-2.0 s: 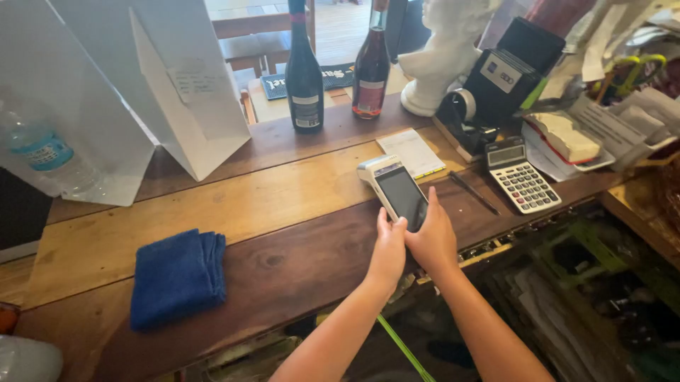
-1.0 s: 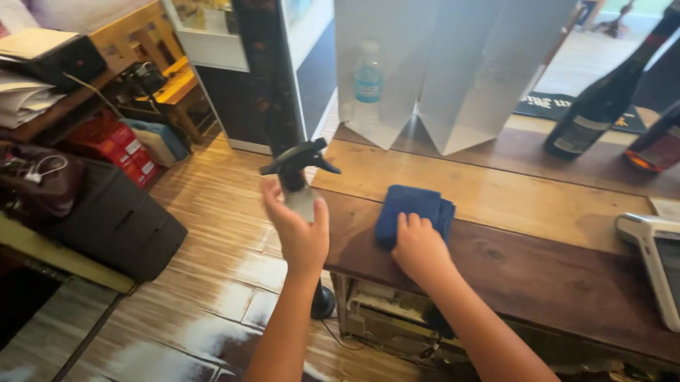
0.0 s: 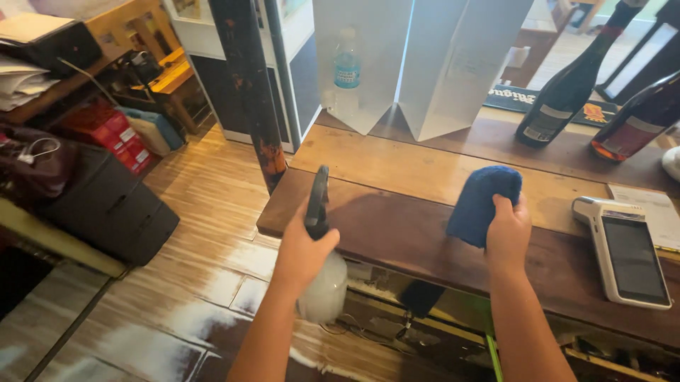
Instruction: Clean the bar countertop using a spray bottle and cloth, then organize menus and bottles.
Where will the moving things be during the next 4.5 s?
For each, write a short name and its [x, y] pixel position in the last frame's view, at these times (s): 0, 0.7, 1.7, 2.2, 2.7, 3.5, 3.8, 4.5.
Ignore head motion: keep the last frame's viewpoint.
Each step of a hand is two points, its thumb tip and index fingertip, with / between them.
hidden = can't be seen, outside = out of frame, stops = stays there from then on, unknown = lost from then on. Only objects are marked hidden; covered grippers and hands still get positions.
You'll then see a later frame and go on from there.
translucent spray bottle with black trigger: [320, 265] [372, 327] [301, 287] [254, 241] [261, 241] [240, 204] [230, 205] [265, 214]
blue cleaning cloth: [481, 204] [504, 232] [473, 220] [319, 202] [481, 232] [371, 215] [280, 207] [286, 201]
left hand: [335, 231]/[318, 197] [410, 299]/[389, 263] [319, 264]/[312, 227] [247, 207]/[236, 171] [244, 204]/[240, 170] [213, 168]/[198, 136] [200, 169]/[184, 137] [232, 182]/[220, 147]
right hand: [500, 195]/[495, 189] [526, 221]/[521, 211] [454, 241]/[476, 209] [307, 229]/[314, 200] [471, 255]/[478, 227] [368, 249]/[355, 220] [285, 241]/[264, 212] [303, 226]/[280, 209]

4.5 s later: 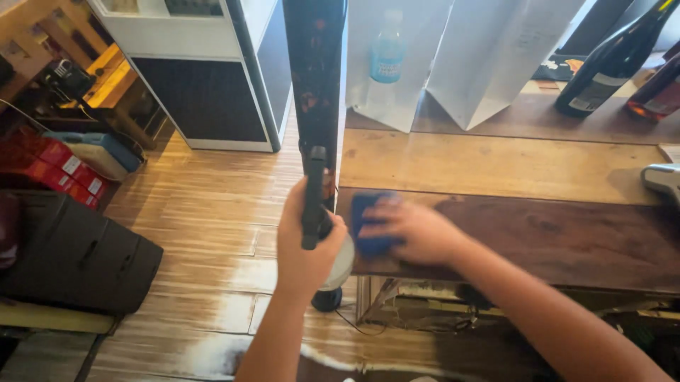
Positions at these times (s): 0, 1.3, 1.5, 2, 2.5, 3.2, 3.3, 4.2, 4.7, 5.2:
translucent spray bottle with black trigger: [327, 236] [353, 232] [356, 228] [368, 251] [406, 264] [476, 277] [475, 272] [428, 205] stops
blue cleaning cloth: [374, 223] [361, 133] [390, 147] [528, 154] [566, 188] [611, 175] [614, 172] [514, 140] [452, 137] [465, 202]
left hand: [340, 219]/[314, 177] [363, 221]/[343, 178] [362, 215]/[337, 175] [381, 236]/[363, 185] [422, 247]/[413, 192] [500, 245]/[494, 194] [494, 241]/[490, 189] [431, 194]/[414, 146] [431, 191]/[414, 149] [429, 192]/[404, 152]
right hand: [394, 247]/[365, 232] [353, 162]/[344, 139] [386, 177]/[375, 151] [508, 169]/[505, 155] [552, 214]/[547, 193] [587, 194]/[590, 169] [589, 189]/[594, 164] [483, 166]/[490, 143] [443, 165]/[430, 138] [471, 238]/[440, 211]

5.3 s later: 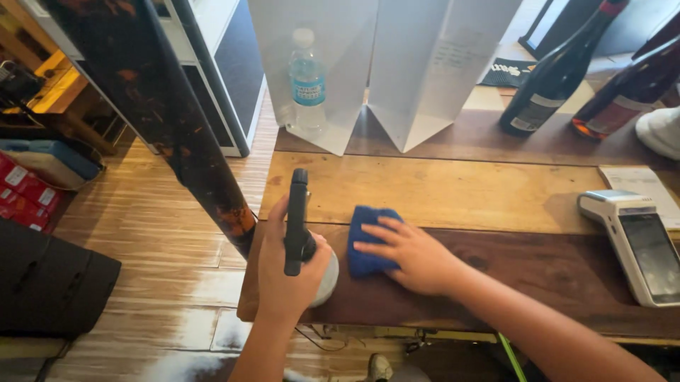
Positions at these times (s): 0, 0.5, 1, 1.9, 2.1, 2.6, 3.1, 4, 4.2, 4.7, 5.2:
translucent spray bottle with black trigger: [311, 255] [329, 234] [289, 197] [333, 209] [333, 208] [329, 205] [327, 207] [335, 213] [339, 214] [332, 214] [274, 244]
blue cleaning cloth: [372, 240] [367, 231] [338, 219] [360, 243] stops
standing menu board with white back: [436, 69] [436, 69] [436, 69] [452, 58] [451, 58] [447, 59] [456, 78] [633, 215] [638, 225] [573, 259] [573, 259]
left hand: [319, 239]/[289, 195] [340, 215]/[317, 171] [300, 188]/[271, 146] [341, 192]/[319, 159] [336, 189]/[317, 164] [333, 188]/[312, 159] [330, 186]/[307, 154] [344, 188]/[316, 146] [351, 189]/[324, 146] [343, 189]/[315, 146] [288, 215]/[258, 169]
right hand: [391, 273]/[356, 245] [380, 263]/[348, 238] [326, 258]/[315, 218] [413, 113]/[435, 118] [416, 110]/[432, 121] [426, 111]/[437, 120] [482, 121]/[490, 128] [645, 275]/[647, 275] [651, 283]/[653, 282] [635, 295]/[664, 306] [357, 156]/[367, 138]

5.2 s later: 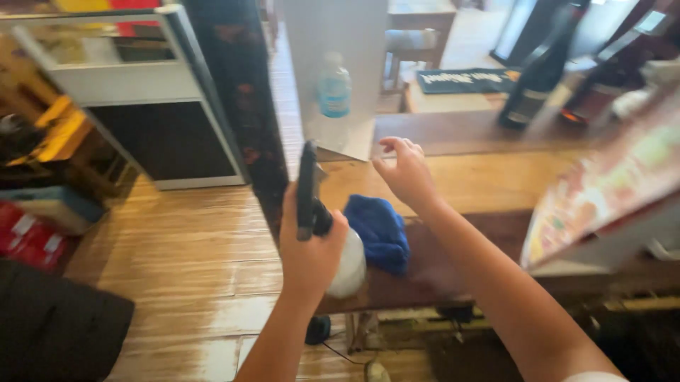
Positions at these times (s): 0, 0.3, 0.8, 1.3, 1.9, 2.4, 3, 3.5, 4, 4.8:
translucent spray bottle with black trigger: [329, 239] [345, 245] [368, 233] [323, 248] [306, 308] [303, 329] [314, 284] [348, 232] [392, 189] [379, 120]
standing menu board with white back: [338, 66] [338, 66] [338, 66] [338, 66] [338, 66] [338, 66] [338, 66] [338, 66] [403, 64] [416, 51]
clear water bottle with blue label: [334, 98] [334, 98] [364, 101] [368, 125] [347, 252] [335, 251] [378, 242] stops
left hand: [338, 212]/[309, 174] [353, 225]/[331, 185] [374, 210]/[348, 172] [329, 224]/[294, 184] [313, 275]/[274, 231] [313, 290]/[278, 241] [321, 255]/[287, 215] [360, 232]/[324, 182] [395, 192]/[376, 132] [385, 125]/[371, 50]
right hand: [376, 160]/[383, 142] [348, 131]/[372, 111] [347, 128]/[366, 113] [346, 153]/[362, 133] [333, 266]/[346, 230] [350, 288]/[345, 231] [371, 144]/[372, 128] [340, 63]/[354, 17] [336, 48]/[344, 3] [357, 29]/outside

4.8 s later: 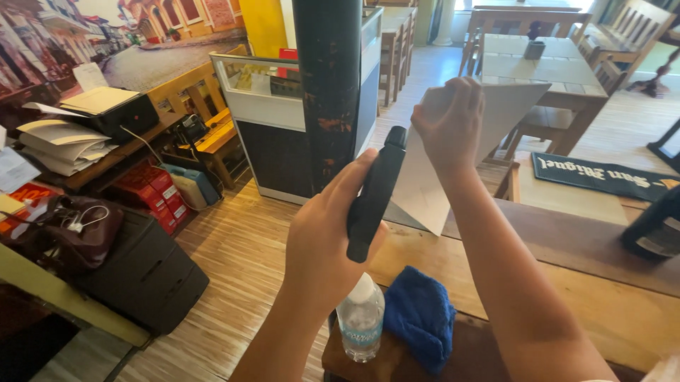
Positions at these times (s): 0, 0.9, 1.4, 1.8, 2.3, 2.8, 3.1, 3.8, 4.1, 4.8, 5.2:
translucent spray bottle with black trigger: [369, 218] [436, 296] [469, 374] [448, 376] [441, 364] [356, 364] [323, 372] outside outside [55, 335] [143, 235]
blue cleaning cloth: [419, 316] [419, 316] [419, 316] hidden hidden hidden hidden [426, 248] [393, 289] [123, 247] [176, 182]
standing menu board with white back: [467, 143] [597, 170] [574, 308] [565, 322] [587, 293] stops
left hand: [381, 221]/[369, 149] [461, 300]/[430, 212] outside/[483, 291] outside/[465, 294] outside/[461, 284] [384, 374]/[368, 264] [352, 380]/[327, 266] outside/[341, 346] outside [78, 319]/[53, 262] [157, 228]/[150, 187]
right hand: [417, 109]/[448, 84] [508, 168]/[629, 151] [552, 308]/[636, 272] [544, 335]/[590, 287] [537, 348]/[595, 291] [458, 274]/[448, 236] [407, 253]/[390, 253] [435, 252]/[449, 240] [424, 308]/[425, 237] [156, 250]/[151, 228] [178, 186]/[187, 178]

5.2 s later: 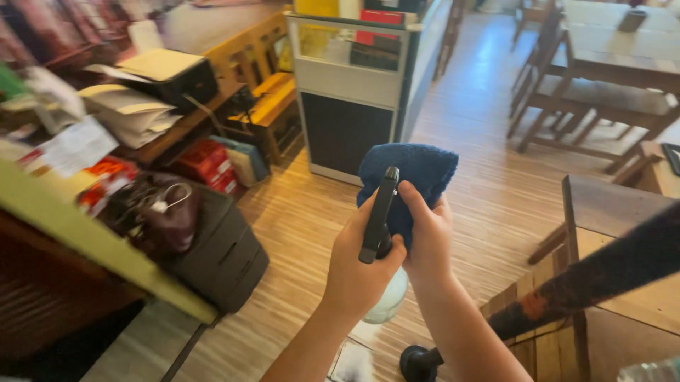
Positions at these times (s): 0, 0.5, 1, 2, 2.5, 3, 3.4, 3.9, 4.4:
translucent spray bottle with black trigger: [382, 249] [394, 139] [420, 104] [499, 163] [533, 148] [577, 140] [582, 140] [639, 165] [643, 169]
blue cleaning cloth: [412, 180] [417, 98] [460, 91] [615, 225] [668, 260] [583, 205] [588, 207] outside outside
left hand: [400, 242]/[386, 186] [400, 144]/[398, 109] [430, 104]/[442, 80] [527, 170]/[553, 165] [556, 153]/[585, 151] [595, 147]/[629, 146] [600, 146]/[634, 149] [664, 174]/outside [666, 176]/outside
right hand: [405, 185]/[404, 174] [418, 110]/[422, 105] [479, 97]/[478, 99] [593, 207]/[622, 224] [633, 238]/outside [555, 184]/[588, 182] [565, 186]/[598, 183] [679, 228]/outside outside

